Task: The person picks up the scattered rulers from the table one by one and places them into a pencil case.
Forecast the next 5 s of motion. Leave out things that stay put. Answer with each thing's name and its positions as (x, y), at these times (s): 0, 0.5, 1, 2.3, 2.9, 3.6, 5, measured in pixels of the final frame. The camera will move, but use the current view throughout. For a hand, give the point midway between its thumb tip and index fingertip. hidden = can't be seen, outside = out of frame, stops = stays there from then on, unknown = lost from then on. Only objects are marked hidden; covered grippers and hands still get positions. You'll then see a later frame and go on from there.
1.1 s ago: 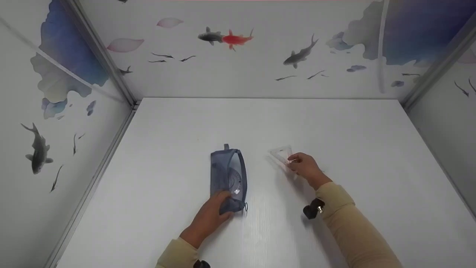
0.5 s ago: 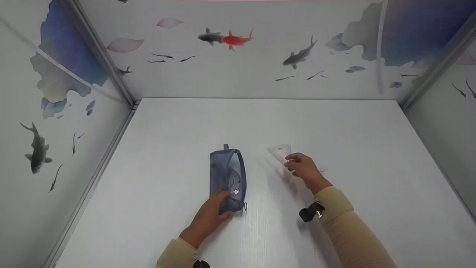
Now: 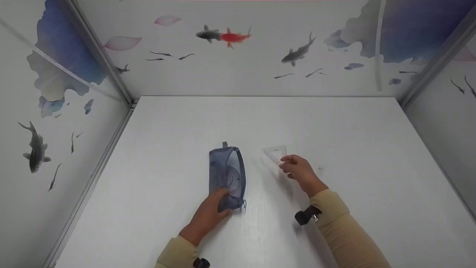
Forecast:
clear plastic triangle ruler: (277, 155) (269, 157) (262, 161) (244, 165) (238, 171) (237, 172) (234, 174)
right hand: (283, 163) (275, 167) (268, 170) (251, 175) (245, 178) (245, 174) (241, 171)

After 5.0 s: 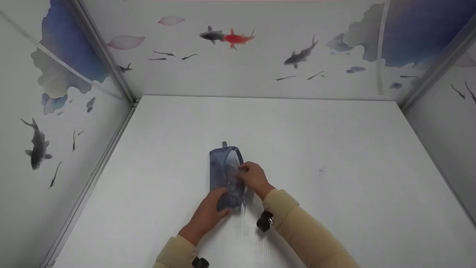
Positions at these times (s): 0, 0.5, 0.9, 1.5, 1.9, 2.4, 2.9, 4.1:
left hand: (232, 200) (232, 199) (232, 200) (234, 199) (236, 198) (239, 198) (242, 197) (253, 196)
right hand: (242, 172) (241, 173) (244, 172) (256, 170) (265, 170) (272, 171) (281, 172) (300, 179)

